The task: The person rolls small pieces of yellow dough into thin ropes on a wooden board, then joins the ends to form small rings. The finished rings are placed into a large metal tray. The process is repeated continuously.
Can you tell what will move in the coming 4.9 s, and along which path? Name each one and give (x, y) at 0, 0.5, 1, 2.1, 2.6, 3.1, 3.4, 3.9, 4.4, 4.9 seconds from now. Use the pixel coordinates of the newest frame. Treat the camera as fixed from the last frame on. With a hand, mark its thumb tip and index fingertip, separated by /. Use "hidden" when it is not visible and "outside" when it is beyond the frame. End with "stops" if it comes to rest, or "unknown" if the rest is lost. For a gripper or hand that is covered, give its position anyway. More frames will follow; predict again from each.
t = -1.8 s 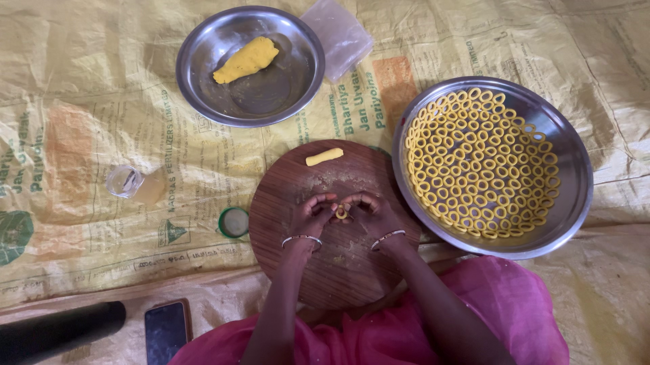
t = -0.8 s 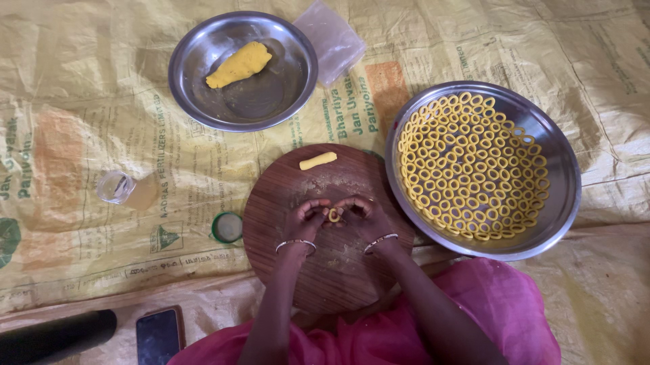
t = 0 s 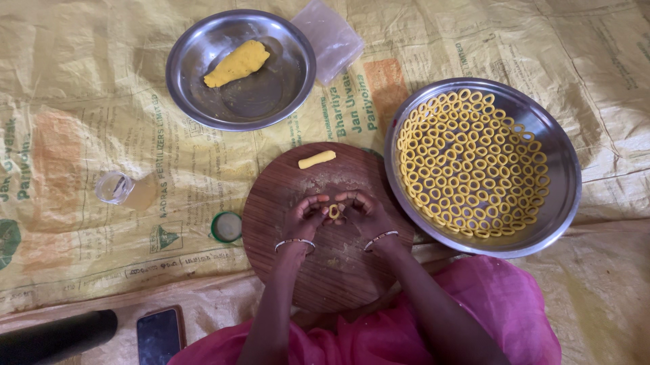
small yellow dough ring: (334, 211) (331, 207) (337, 202) (412, 159) (413, 159) hidden hidden hidden hidden hidden
tapered yellow dough rope: hidden (358, 196) (358, 196) (358, 196) (358, 196) (358, 196) (333, 210) (322, 222) (311, 235) (299, 248)
left hand: (328, 208)/(328, 197) (325, 206)/(325, 193) (317, 206)/(323, 195) (318, 200)/(321, 194) (317, 199)/(320, 193) (312, 196)/(315, 191) (301, 187)/(304, 182) (282, 198)/(287, 190) (281, 198)/(285, 190) (287, 190)/(290, 184)
right hand: (342, 208)/(337, 198) (347, 205)/(338, 204) (342, 206)/(346, 200) (403, 153)/(404, 151) (404, 154)/(405, 152) (375, 173)/(369, 165) (352, 208)/(346, 191) (336, 252)/(329, 224) (299, 181)/(303, 146) (339, 242)/(341, 214)

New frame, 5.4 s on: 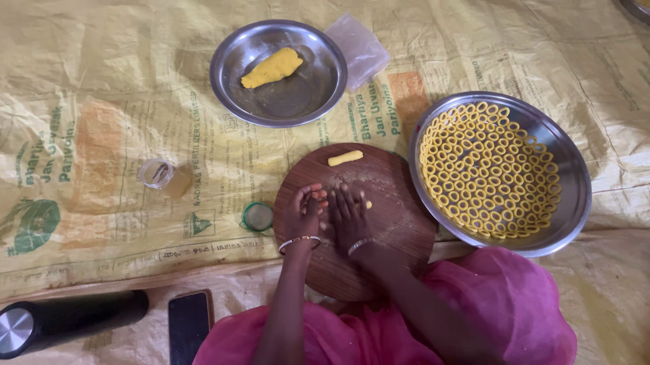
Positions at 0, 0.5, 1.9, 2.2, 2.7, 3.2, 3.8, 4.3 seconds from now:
tapered yellow dough rope: (364, 205) (361, 217) (363, 205) (361, 219) stops
right hand: (323, 222)/(332, 192) (337, 252)/(336, 220) (330, 232)/(332, 204) (336, 256)/(338, 223) (335, 256)/(340, 221) (338, 258)/(342, 222) (341, 255)/(344, 220) (344, 258)/(346, 223)

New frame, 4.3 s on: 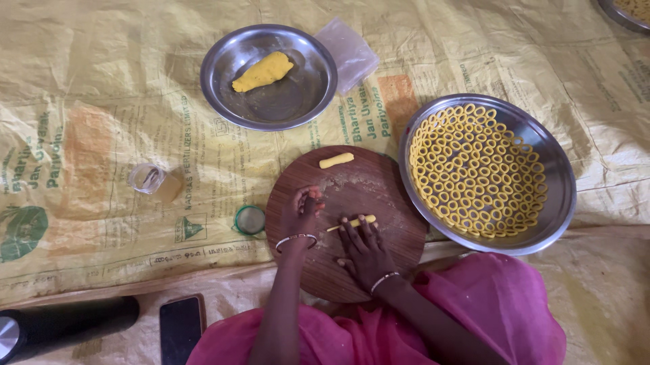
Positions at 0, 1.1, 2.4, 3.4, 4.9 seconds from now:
right hand: (339, 259)/(341, 225) (340, 254)/(345, 219) (336, 230)/(344, 196) (339, 226)/(348, 193) (349, 239)/(356, 206)

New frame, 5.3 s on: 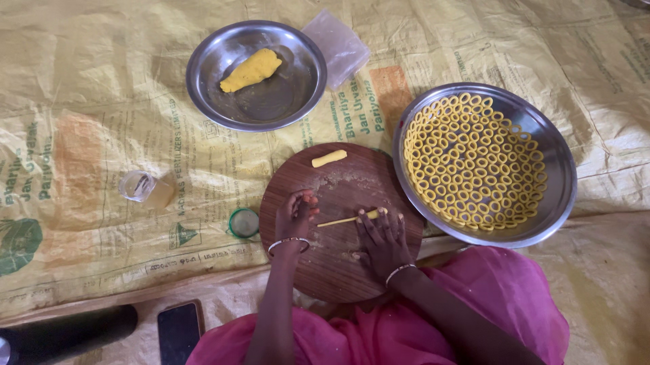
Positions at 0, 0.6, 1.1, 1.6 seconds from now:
tapered yellow dough rope: (354, 218) (355, 207) (358, 207) (371, 205)
left hand: (307, 196)/(310, 193) (307, 198)/(311, 193) (337, 214)/(331, 204) (338, 215)/(343, 218)
right hand: (354, 253)/(358, 217) (372, 213)/(359, 191) (377, 212)/(361, 187) (353, 232)/(354, 210)

